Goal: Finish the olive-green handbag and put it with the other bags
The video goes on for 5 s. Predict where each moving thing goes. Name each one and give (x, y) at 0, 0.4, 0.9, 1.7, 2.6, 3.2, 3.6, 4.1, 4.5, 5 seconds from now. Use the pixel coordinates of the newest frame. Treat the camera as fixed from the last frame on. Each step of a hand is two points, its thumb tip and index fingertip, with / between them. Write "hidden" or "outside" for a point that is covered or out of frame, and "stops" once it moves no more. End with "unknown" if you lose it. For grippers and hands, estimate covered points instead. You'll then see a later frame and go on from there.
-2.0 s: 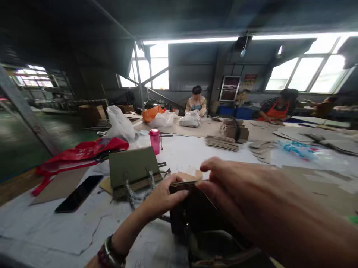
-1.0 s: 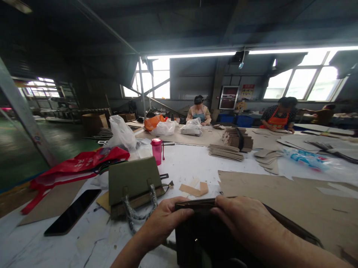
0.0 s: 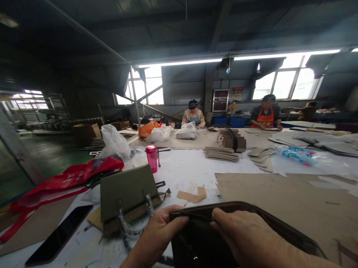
dark olive open-top handbag: (224, 240) (221, 239) (221, 236) (220, 235) (219, 234) (220, 235) (221, 235) (221, 233) (219, 230) (213, 226)
left hand: (191, 218)/(193, 218) (191, 219)/(190, 224) (196, 216)/(199, 210) (196, 215)/(198, 214) (196, 219)/(198, 204) (191, 213)/(196, 212) (199, 220)/(202, 213) (192, 215)/(192, 213) (187, 213)/(188, 222) (183, 215)/(188, 223)
right hand: (219, 222)/(217, 230) (216, 214)/(219, 221) (216, 210)/(218, 215) (216, 210)/(216, 217) (217, 213)/(216, 217) (215, 212)/(216, 219) (215, 210)/(216, 218) (214, 205)/(215, 213) (209, 226)/(206, 222) (206, 223)/(192, 220)

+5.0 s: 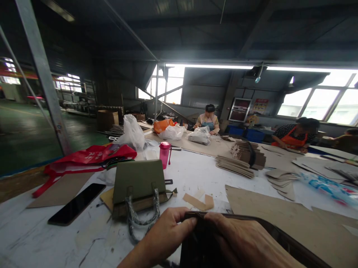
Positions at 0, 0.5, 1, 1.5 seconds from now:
right hand: (223, 238)/(207, 230) (221, 239)/(197, 220) (219, 236)/(202, 222) (219, 240)/(204, 226)

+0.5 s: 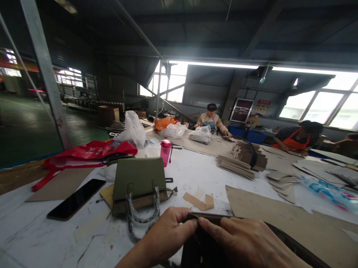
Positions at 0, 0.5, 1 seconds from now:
dark olive open-top handbag: (234, 246) (237, 249) (241, 252)
right hand: (224, 241)/(200, 221) (223, 239)/(205, 224) (223, 242)/(208, 228)

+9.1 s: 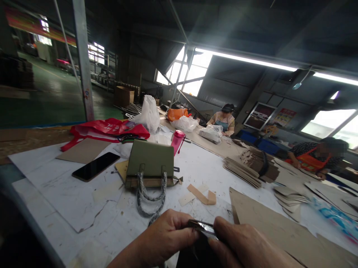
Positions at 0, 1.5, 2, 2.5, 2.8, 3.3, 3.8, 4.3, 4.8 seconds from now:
dark olive open-top handbag: (210, 253) outside outside outside outside (246, 264) stops
small metal snips: (204, 229) hidden hidden outside stops
left hand: (202, 235)/(205, 246) (209, 228)/(205, 241) (218, 224)/(212, 225) (214, 226)/(210, 223) (213, 224)/(211, 221) (210, 225)/(205, 226) (215, 225)/(204, 226) (222, 229)/(217, 223) (222, 232)/(215, 228)

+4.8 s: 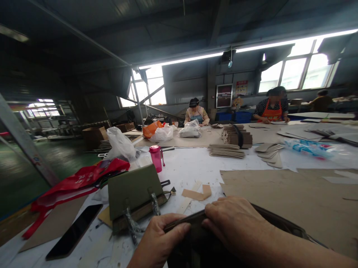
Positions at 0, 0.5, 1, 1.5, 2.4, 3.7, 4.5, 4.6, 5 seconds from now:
dark olive open-top handbag: (219, 240) (219, 240) (220, 239) (219, 238) (222, 242) (230, 250) (233, 244) stops
left hand: (191, 226)/(193, 224) (195, 226)/(196, 228) (195, 226)/(197, 228) (195, 223)/(196, 230) (197, 232)/(195, 240) (204, 226)/(196, 241) (206, 231)/(200, 246) (208, 233)/(200, 248) (206, 232)/(197, 248)
right hand: (209, 222)/(212, 225) (209, 220)/(211, 224) (209, 220)/(212, 226) (208, 219)/(210, 225) (208, 218)/(209, 226) (233, 214)/(235, 218) (231, 209)/(233, 211) (232, 209)/(231, 208) (231, 213)/(229, 212)

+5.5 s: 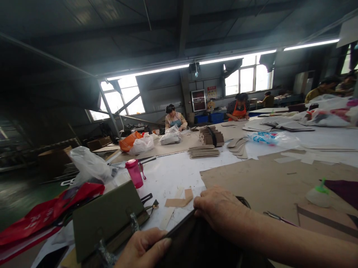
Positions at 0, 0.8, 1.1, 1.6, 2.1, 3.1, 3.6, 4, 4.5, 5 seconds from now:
dark olive open-top handbag: (204, 242) (200, 240) (200, 239) (200, 238) (201, 238) (201, 237) (198, 236) (199, 238) (199, 245) (209, 246)
left hand: (174, 238)/(173, 256) (146, 239)/(147, 232) (146, 240)/(148, 230) (147, 239)/(150, 231) (154, 230)/(152, 235) (150, 233)/(152, 234) (149, 235)/(151, 241) (153, 235)/(153, 219) (192, 224)/(200, 221) (199, 221)/(204, 229)
right hand: (199, 211)/(199, 214) (201, 201)/(202, 208) (200, 202)/(202, 208) (200, 202)/(202, 207) (200, 202)/(202, 207) (200, 202)/(202, 209) (200, 202)/(202, 209) (201, 205)/(204, 211) (202, 208)/(204, 213) (219, 208)/(210, 202)

